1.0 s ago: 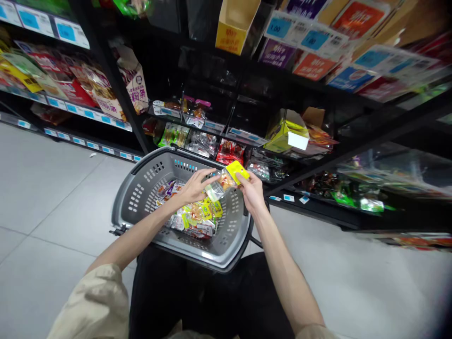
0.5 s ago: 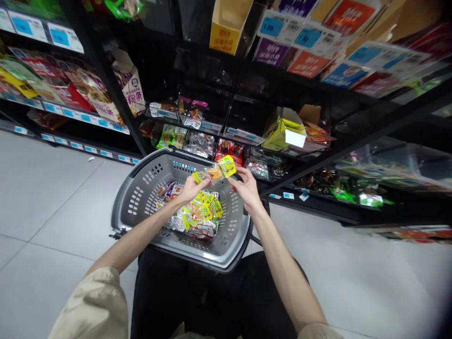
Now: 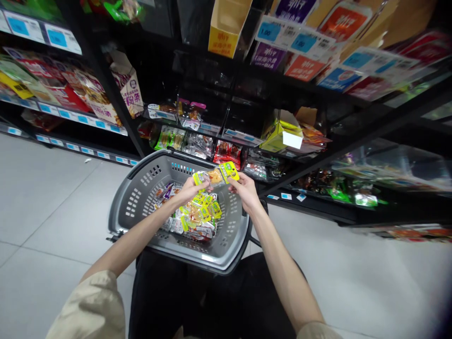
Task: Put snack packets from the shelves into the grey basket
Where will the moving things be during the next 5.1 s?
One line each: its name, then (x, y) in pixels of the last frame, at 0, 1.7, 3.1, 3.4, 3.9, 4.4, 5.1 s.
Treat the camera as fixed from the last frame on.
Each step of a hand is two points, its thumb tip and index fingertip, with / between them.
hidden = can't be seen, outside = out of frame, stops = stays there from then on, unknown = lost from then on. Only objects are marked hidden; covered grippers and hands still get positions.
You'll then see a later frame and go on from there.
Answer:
yellow and clear snack packet: hidden hidden (219, 184) (218, 182) (220, 181) (212, 177) (220, 183)
left hand: (211, 184)/(209, 182) (206, 193)/(208, 189) (214, 204)/(218, 194) (217, 202)/(218, 192) (215, 205)/(214, 175) (207, 181)/(207, 173) (206, 191)/(215, 185)
right hand: (226, 178)/(229, 177) (291, 127)/(293, 115) (219, 182)/(224, 179) (220, 177)/(224, 173) (226, 173)/(230, 170) (230, 168)/(231, 168) (227, 171)/(231, 170)

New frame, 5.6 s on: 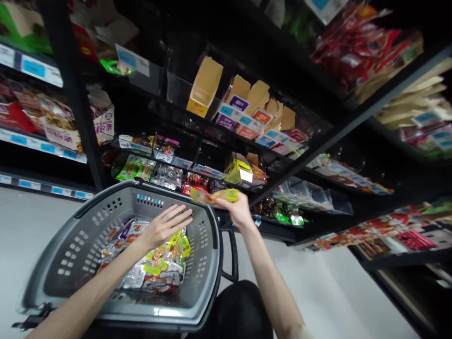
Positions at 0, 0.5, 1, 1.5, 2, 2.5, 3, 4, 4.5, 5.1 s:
yellow and clear snack packet: (214, 196) (247, 157) hidden hidden hidden hidden hidden hidden hidden hidden
yellow and clear snack packet: hidden hidden hidden hidden (178, 238) (173, 226) (203, 211) (197, 210) (189, 200) (189, 208)
left hand: (172, 223)/(192, 220) (177, 228)/(182, 232) (175, 226)/(180, 227) (168, 220)/(168, 220) (168, 221)/(167, 222) (177, 221)/(176, 206) (189, 225)/(185, 225) (177, 214)/(185, 213) (179, 207)/(179, 199) (179, 211)/(179, 218)
right hand: (215, 199)/(219, 194) (251, 161)/(244, 157) (236, 158)/(237, 157) (182, 246)/(179, 240) (178, 245)/(175, 234) (177, 222)/(172, 222) (211, 196)/(213, 197) (210, 197)/(213, 192) (202, 199)/(204, 199) (198, 199)/(197, 199)

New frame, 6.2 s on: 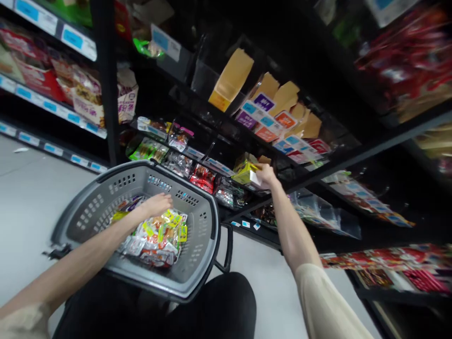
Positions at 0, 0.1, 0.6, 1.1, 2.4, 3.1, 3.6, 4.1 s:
yellow and clear snack packet: hidden hidden hidden hidden (197, 200) (197, 199) (194, 199) (191, 188)
left hand: (167, 208)/(169, 211) (166, 206)/(167, 210) (165, 208)/(165, 211) (163, 206)/(163, 208) (189, 206)/(188, 210) (188, 205)/(186, 210) (190, 218)/(195, 196) (187, 195)/(191, 192)
right hand: (257, 171)/(254, 166) (254, 170)/(253, 167) (235, 170)/(234, 167) unknown

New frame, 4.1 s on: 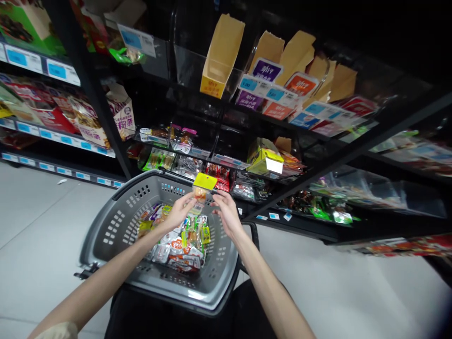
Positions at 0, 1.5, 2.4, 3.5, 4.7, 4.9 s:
yellow and clear snack packet: hidden hidden (195, 239) (202, 221) (207, 196) (202, 197)
left hand: (198, 200)/(202, 195) (198, 212)/(201, 210) (197, 210)/(196, 209) (201, 217)/(202, 218) (200, 216)/(206, 197) (199, 207)/(200, 192)
right hand: (214, 195)/(216, 191) (268, 153)/(267, 153) (202, 247)/(199, 243) (205, 203)/(215, 188) (210, 195)/(215, 195) (209, 196)/(210, 193)

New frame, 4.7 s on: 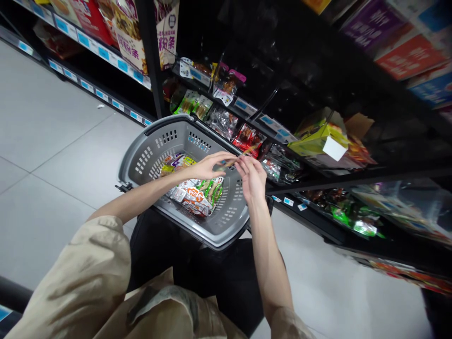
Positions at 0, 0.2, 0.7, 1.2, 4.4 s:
yellow and clear snack packet: (239, 157) (233, 158) (232, 151) (232, 155) hidden
left hand: (224, 175)/(237, 159) (226, 166)/(230, 151) (225, 159)/(224, 146) (224, 174)/(223, 175) (195, 166)/(194, 162)
right hand: (244, 157)/(247, 159) (243, 158)/(243, 156) (242, 159)/(242, 155) (246, 155)/(242, 157) (220, 202)/(210, 198)

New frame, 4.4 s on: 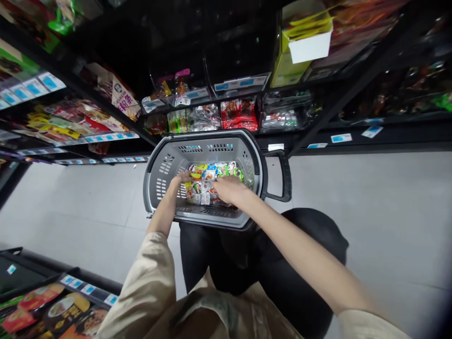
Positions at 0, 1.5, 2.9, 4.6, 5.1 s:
yellow and clear snack packet: (191, 175) (218, 145) (206, 144) hidden hidden
left hand: (201, 170)/(200, 167) (214, 170)/(206, 142) (204, 153)/(208, 150) unknown

